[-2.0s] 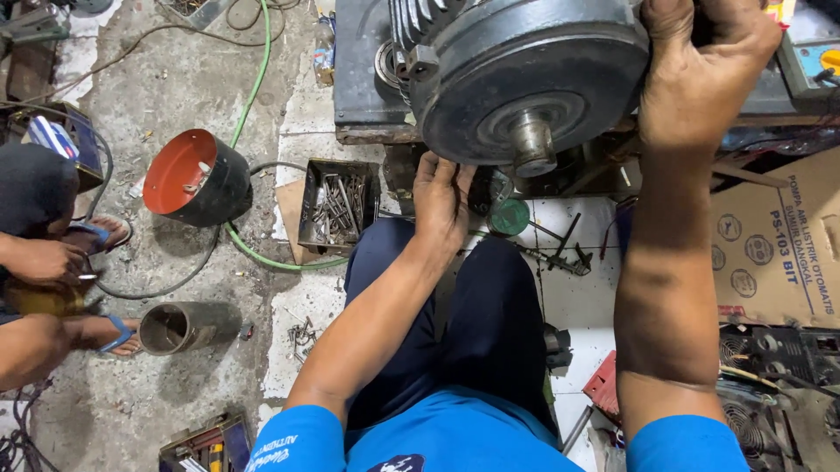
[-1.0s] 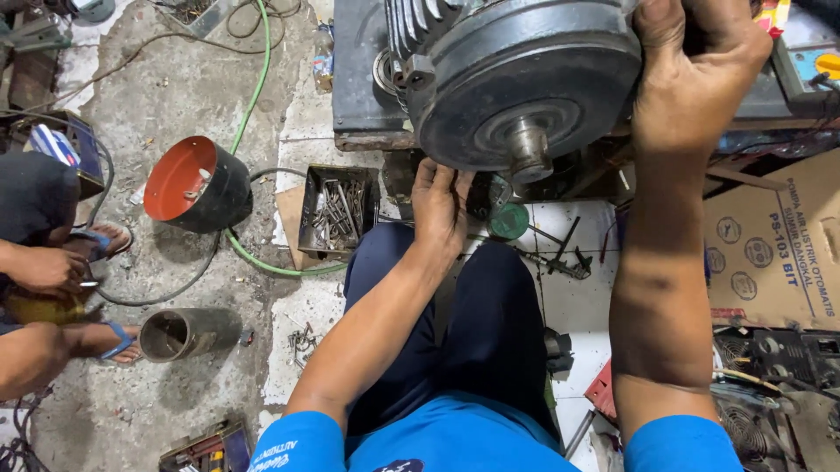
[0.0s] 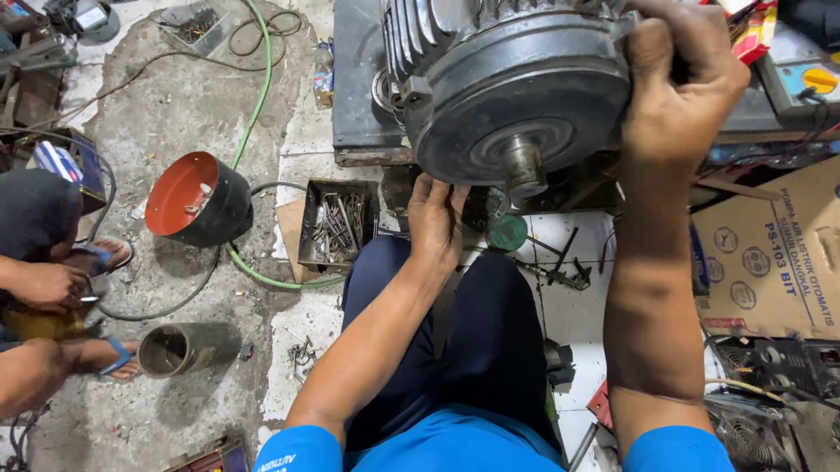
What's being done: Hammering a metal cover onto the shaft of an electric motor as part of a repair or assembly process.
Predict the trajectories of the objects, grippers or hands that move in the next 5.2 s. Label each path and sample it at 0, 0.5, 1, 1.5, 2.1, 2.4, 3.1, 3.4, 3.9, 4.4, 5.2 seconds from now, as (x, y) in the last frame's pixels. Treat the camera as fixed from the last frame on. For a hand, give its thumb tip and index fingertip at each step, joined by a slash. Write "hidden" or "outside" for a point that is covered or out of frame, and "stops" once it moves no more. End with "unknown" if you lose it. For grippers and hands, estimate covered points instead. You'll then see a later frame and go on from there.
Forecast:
left hand: (441, 169)/(444, 170) (423, 118)/(389, 80) (428, 89)/(416, 73) (431, 89)/(420, 79) (428, 90)/(417, 79) (427, 89)/(416, 78) (426, 90)/(416, 80) (430, 88)/(418, 77) (427, 89)/(416, 76) (426, 91)/(416, 80) (415, 100)/(404, 90)
right hand: (655, 23)/(633, 10) (625, 137)/(612, 151) (591, 139)/(588, 132) (587, 144)/(580, 141) (596, 140)/(583, 152) (596, 142)/(586, 161) (599, 139)/(587, 153) (597, 143)/(585, 140) (592, 143)/(587, 157) (600, 134)/(586, 140) (615, 132)/(598, 128)

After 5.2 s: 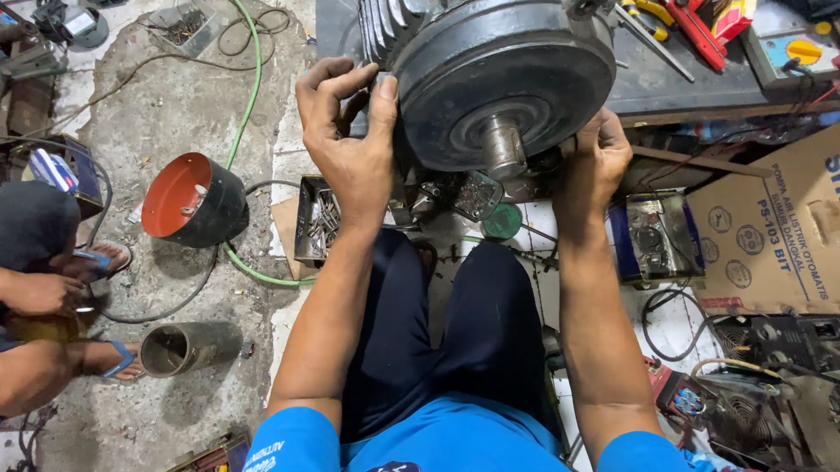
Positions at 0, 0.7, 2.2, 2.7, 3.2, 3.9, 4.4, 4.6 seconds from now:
left hand: (386, 82)/(376, 73) (378, 107)/(371, 97) (383, 94)/(369, 84) stops
right hand: (592, 110)/(579, 108) (617, 76)/(592, 89) (591, 111)/(580, 98) (587, 113)/(580, 99) (588, 114)/(579, 101) (585, 114)/(577, 107) (588, 112)/(583, 106) (588, 112)/(584, 102)

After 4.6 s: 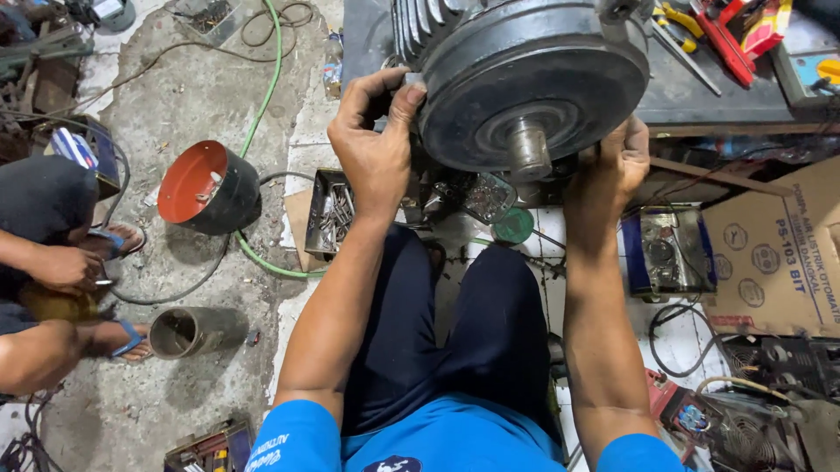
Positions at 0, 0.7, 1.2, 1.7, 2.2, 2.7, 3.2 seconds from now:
left hand: (418, 86)/(405, 76) (419, 86)/(406, 77) (418, 85)/(405, 77) (424, 85)/(406, 73) (393, 132)/(429, 126) (404, 146)/(453, 116) (410, 136)/(467, 112)
right hand: (618, 118)/(612, 108) (621, 119)/(614, 109) (623, 118)/(615, 111) (627, 111)/(611, 115) (575, 278)/(580, 290) (552, 385)/(551, 386) (551, 373)/(561, 378)

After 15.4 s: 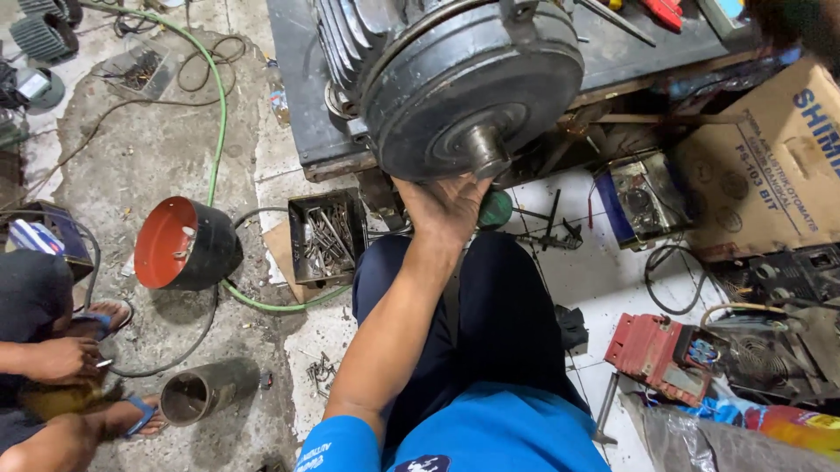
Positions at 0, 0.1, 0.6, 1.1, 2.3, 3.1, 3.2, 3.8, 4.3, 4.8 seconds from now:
hammer with green handle: hidden (693, 13) (582, 312) (573, 359) hidden hidden hidden hidden hidden hidden
left hand: (391, 143)/(447, 124) (398, 139)/(449, 121) (395, 153)/(442, 126) (398, 155)/(438, 135) (495, 167)/(351, 95) (501, 169)/(343, 97) (500, 168)/(343, 93) (497, 165)/(356, 89) (494, 164)/(350, 91) (498, 164)/(351, 94)

